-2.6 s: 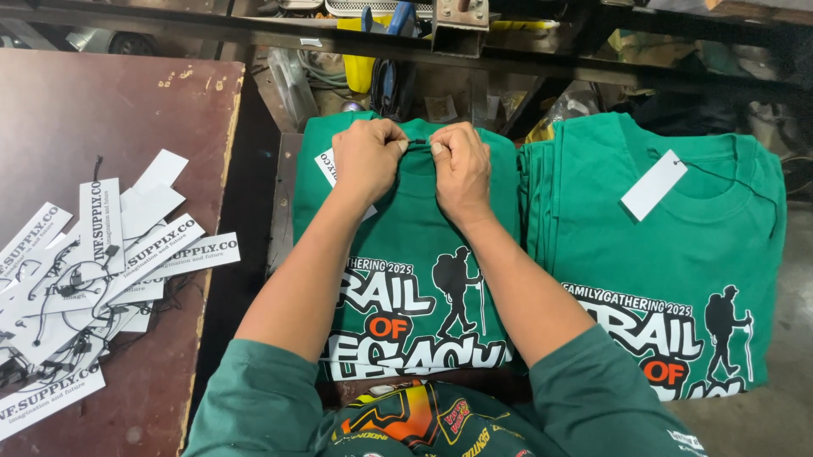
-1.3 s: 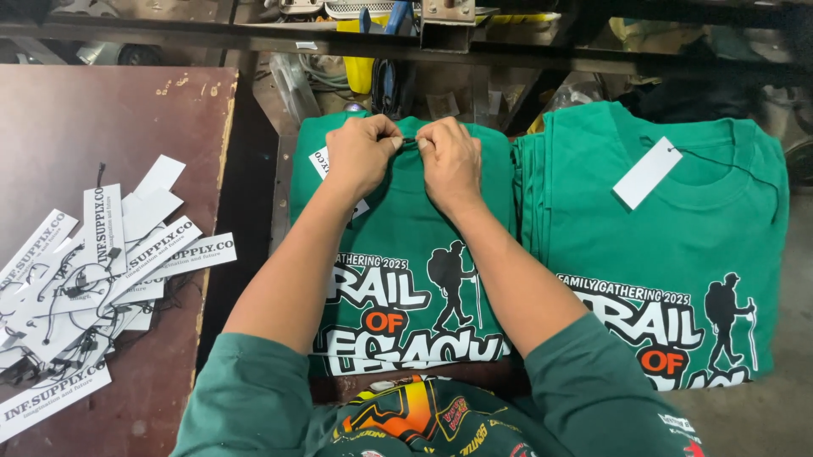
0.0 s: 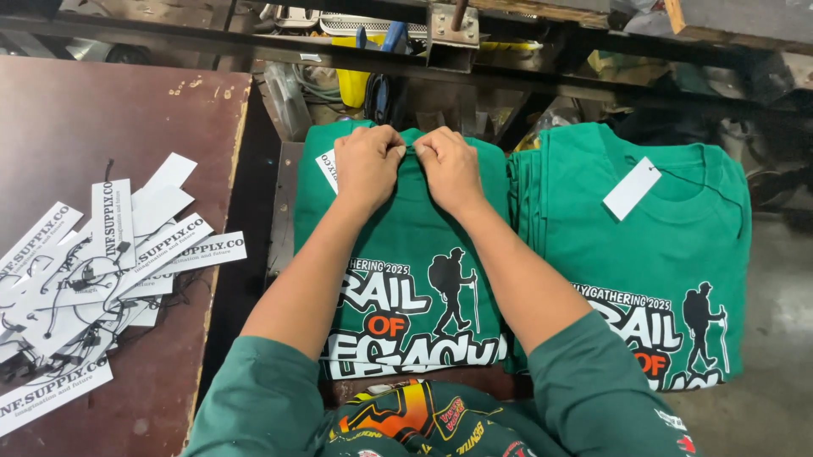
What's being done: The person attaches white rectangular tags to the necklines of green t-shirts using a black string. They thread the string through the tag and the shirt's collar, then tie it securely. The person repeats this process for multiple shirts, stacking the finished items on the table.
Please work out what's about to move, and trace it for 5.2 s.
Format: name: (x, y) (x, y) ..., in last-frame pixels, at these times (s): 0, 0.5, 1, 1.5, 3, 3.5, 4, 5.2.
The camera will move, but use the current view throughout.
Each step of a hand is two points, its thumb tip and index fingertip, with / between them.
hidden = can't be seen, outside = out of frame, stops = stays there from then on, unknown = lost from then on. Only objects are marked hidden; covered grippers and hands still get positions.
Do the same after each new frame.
right hand: (420, 147)/(418, 153) (412, 138)/(407, 134) (410, 139)/(415, 147) (409, 137)/(415, 140) (426, 160)/(430, 159) stops

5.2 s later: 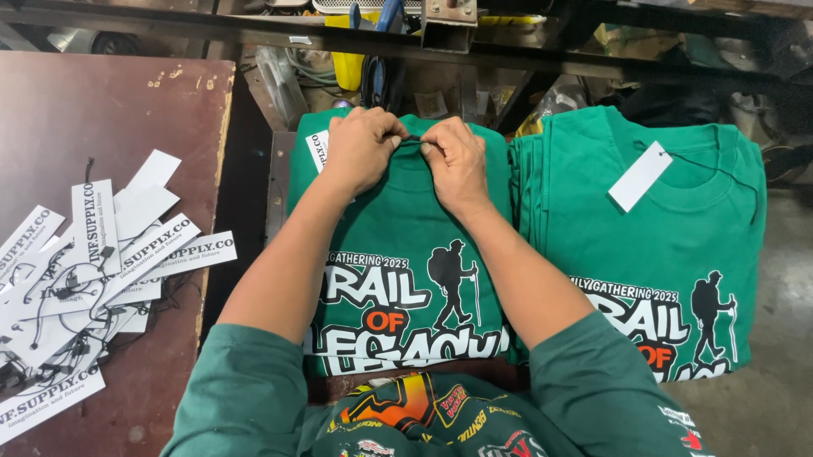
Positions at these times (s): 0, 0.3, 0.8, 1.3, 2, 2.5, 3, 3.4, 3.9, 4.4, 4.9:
white hang tag with black string: (319, 149) (319, 148) (317, 152) (323, 158) (328, 165) stops

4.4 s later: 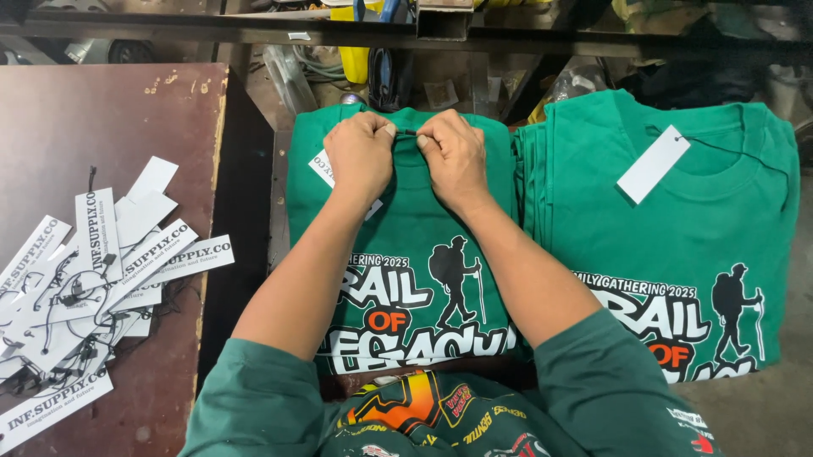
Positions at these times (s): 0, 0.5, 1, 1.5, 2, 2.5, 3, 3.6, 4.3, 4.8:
left hand: (390, 129)/(391, 137) (392, 128)/(391, 135) (393, 129)/(391, 136) (395, 130)/(394, 138) (397, 129)/(394, 137) (396, 129)/(395, 136) (388, 126)/(386, 135) (375, 123)/(374, 129) (387, 123)/(383, 132) (387, 123)/(384, 131)
right hand: (417, 137)/(418, 139) (416, 136)/(418, 139) (416, 136)/(417, 140) (415, 138)/(418, 140) (415, 136)/(418, 138) (413, 137)/(415, 139) (412, 138)/(417, 144) (407, 125)/(410, 131) (407, 121)/(411, 120) (403, 133)/(406, 131)

